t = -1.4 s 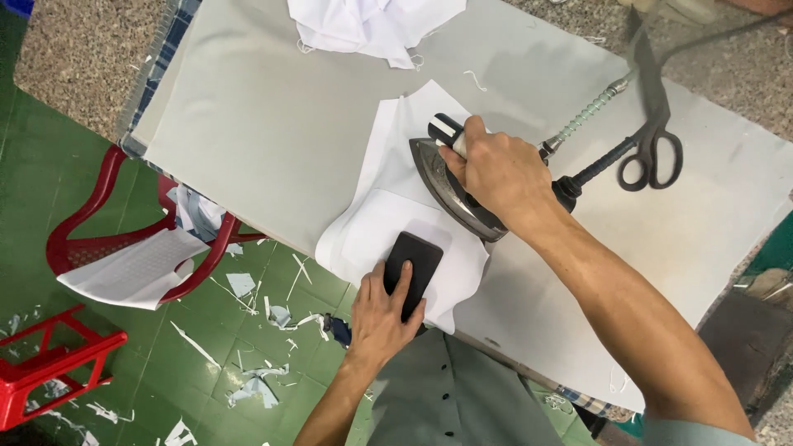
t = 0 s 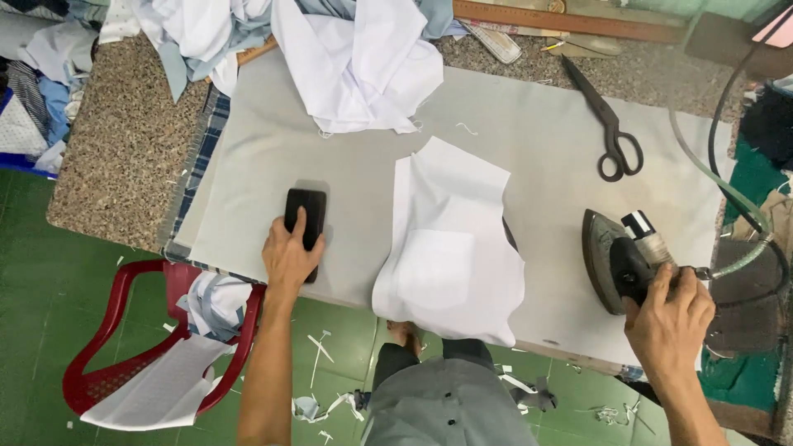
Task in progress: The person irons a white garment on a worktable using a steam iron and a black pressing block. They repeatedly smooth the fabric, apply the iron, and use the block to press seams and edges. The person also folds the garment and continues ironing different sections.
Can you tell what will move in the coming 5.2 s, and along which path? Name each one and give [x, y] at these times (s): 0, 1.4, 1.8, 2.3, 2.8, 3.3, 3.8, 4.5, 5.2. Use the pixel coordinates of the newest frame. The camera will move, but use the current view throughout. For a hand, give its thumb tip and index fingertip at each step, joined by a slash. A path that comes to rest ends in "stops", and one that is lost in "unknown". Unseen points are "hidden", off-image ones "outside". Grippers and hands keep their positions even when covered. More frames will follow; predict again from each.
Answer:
steam iron: [619, 260] [630, 390] [630, 390] hidden hidden hidden hidden hidden [620, 271]
black pressing block: [304, 229] hidden [297, 208] stops
white shirt panel with pocket: [449, 245] [284, 237] [97, 292] [98, 378] [234, 439] [187, 397] [207, 380] [177, 360] [177, 360]
left hand: [320, 236]/[300, 208] [221, 379]/[221, 365] outside outside outside outside [110, 420]/[118, 422] [231, 399]/[226, 386] [433, 263]/[420, 254]
right hand: [630, 302]/[670, 266] [270, 61]/[284, 54] outside outside [180, 331]/[183, 327] [122, 314]/[138, 300] [226, 314]/[231, 299] [403, 363]/[411, 350] [637, 276]/[664, 256]

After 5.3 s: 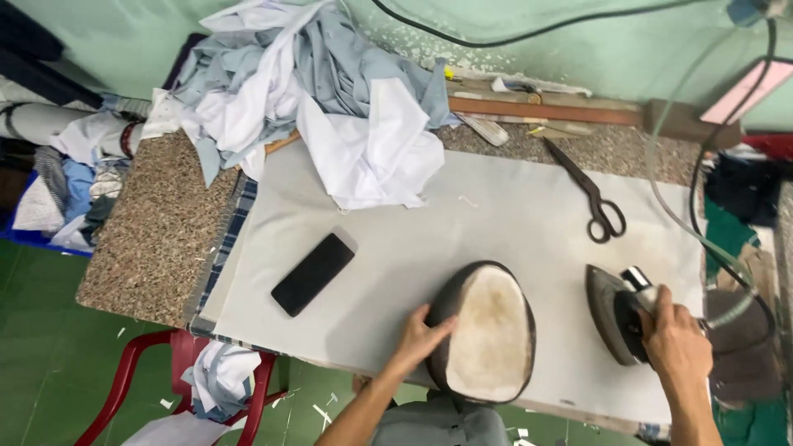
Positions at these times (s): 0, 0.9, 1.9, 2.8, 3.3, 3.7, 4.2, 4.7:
steam iron: [626, 315] [629, 320] [745, 351] stops
black pressing block: [313, 274] [323, 263] [545, 293] [241, 274] [305, 187] [312, 156] stops
large white shirt back panel: [372, 151] [372, 151] [372, 151] [370, 151] [532, 339] [412, 276] [385, 257] [454, 274]
round padded tailor's ham: [483, 332] [200, 201] stops
left hand: [455, 318]/[426, 306] [330, 257]/[314, 242] [522, 317]/[520, 282] [277, 301]/[250, 283] [326, 224]/[320, 201] [306, 310]/[310, 290] [360, 360]/[348, 343] [396, 339]/[375, 300]
right hand: [639, 312]/[663, 289] [646, 299]/[673, 309] [619, 356]/[644, 339] [384, 197]/[388, 198] [653, 346]/[656, 326] [479, 293]/[473, 282] [486, 268]/[485, 238] [632, 305]/[634, 298]

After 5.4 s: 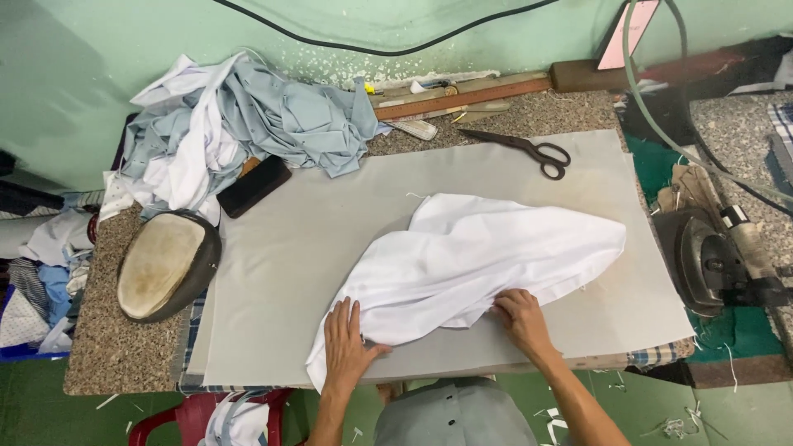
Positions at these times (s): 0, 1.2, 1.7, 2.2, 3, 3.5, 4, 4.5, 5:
large white shirt back panel: [465, 263] [379, 160] [406, 205] [408, 246] [396, 241] [396, 241] [396, 241] [393, 258] [430, 325]
left hand: [392, 349]/[357, 305] [145, 245]/[143, 240] [249, 320]/[256, 296] [251, 363]/[266, 335] [353, 296]/[343, 280] [389, 320]/[382, 309] [343, 340]/[332, 328] [310, 321]/[286, 298] [166, 311]/[179, 306]
right hand: [496, 306]/[496, 302] [753, 174]/[726, 183] [589, 275]/[589, 274] [604, 317]/[604, 317] [507, 271]/[510, 251] [429, 295]/[431, 294] [562, 308]/[571, 308] [593, 277]/[593, 276] [719, 265]/[709, 245]

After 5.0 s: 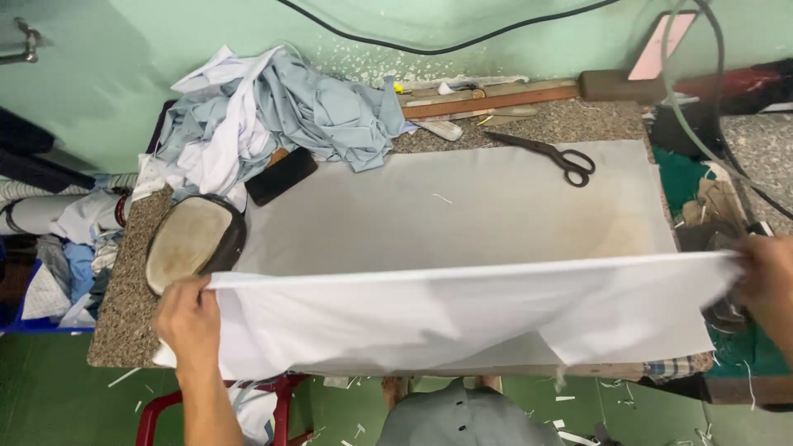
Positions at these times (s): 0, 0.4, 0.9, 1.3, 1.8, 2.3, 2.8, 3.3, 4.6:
large white shirt back panel: [446, 316] [426, 178] [423, 256] [416, 285] [412, 281] stops
left hand: [194, 284]/[207, 280] [153, 205]/[159, 177] [264, 319]/[259, 304] [265, 349]/[266, 327] [439, 303]/[422, 276] [454, 305]/[437, 277] [338, 288]/[321, 265] [408, 291]/[411, 263] [392, 290]/[379, 269]
right hand: [741, 276]/[732, 255] [704, 175]/[680, 145] [587, 311]/[581, 302] [588, 368]/[579, 355] [478, 318]/[484, 301] [651, 327]/[685, 325] [513, 289]/[528, 273] [409, 315]/[408, 288] [530, 265]/[540, 244]

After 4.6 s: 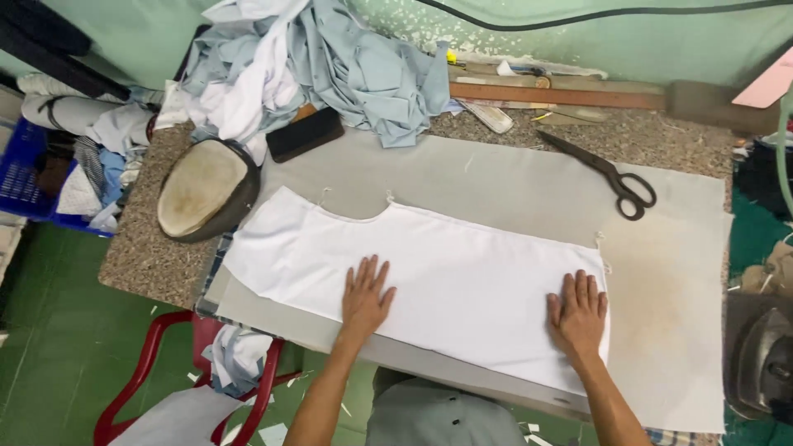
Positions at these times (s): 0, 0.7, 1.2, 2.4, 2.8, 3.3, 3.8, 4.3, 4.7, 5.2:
steam iron: [771, 369] [771, 369] [771, 369] [771, 369] [771, 369] [771, 369] [771, 369] [778, 367] outside [584, 378]
large white shirt back panel: [421, 282] [421, 282] [417, 279] [404, 286] stops
left hand: [396, 288]/[388, 262] [308, 276]/[292, 249] [260, 280]/[253, 292] [433, 269]/[426, 241] [433, 275]/[428, 250] [411, 338]/[402, 322] [454, 339]/[454, 322] outside [638, 433]/[614, 416] [555, 320]/[580, 302]
right hand: [551, 296]/[568, 275] [586, 355]/[618, 345] [580, 370]/[588, 379] [533, 282]/[535, 274] [564, 314]/[586, 293] [554, 382]/[572, 352] [696, 441]/[729, 439] outside outside/[781, 362] [577, 366]/[601, 366]

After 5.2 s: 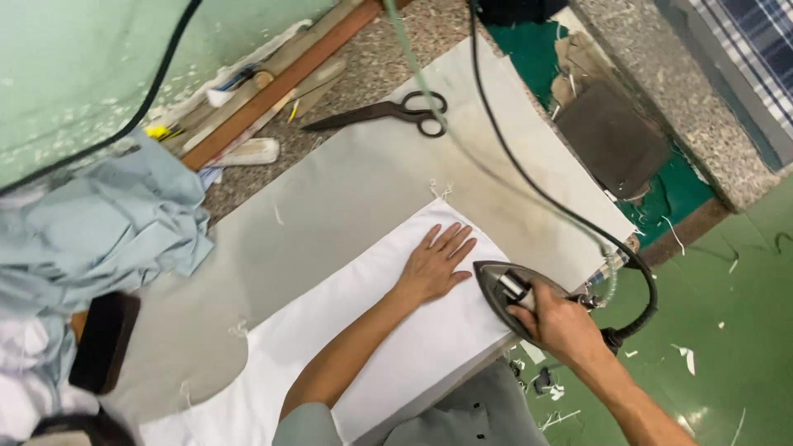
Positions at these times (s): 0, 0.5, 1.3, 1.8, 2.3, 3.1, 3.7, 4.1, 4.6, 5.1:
steam iron: [527, 301] [483, 235] [471, 228] [440, 213] [458, 226] [534, 295] [499, 285] [445, 237] [439, 215] [434, 234]
large black scissors: [388, 110] [388, 110] [369, 109] [353, 104] stops
left hand: [470, 273]/[474, 239] [420, 193]/[419, 178] [363, 116]/[365, 102] [430, 263]/[403, 240] [578, 320]/[538, 283] [396, 382]/[357, 369] [577, 349]/[535, 318] [557, 269]/[500, 259] [543, 263]/[494, 257] [336, 336]/[297, 334]
right hand: [513, 309]/[529, 285] [464, 234]/[490, 227] [454, 235]/[478, 222] [419, 206]/[441, 195] [434, 213]/[460, 206] [522, 291]/[546, 282] [490, 290]/[516, 277] [428, 243]/[447, 224] [416, 224]/[433, 202] [429, 249]/[430, 219]

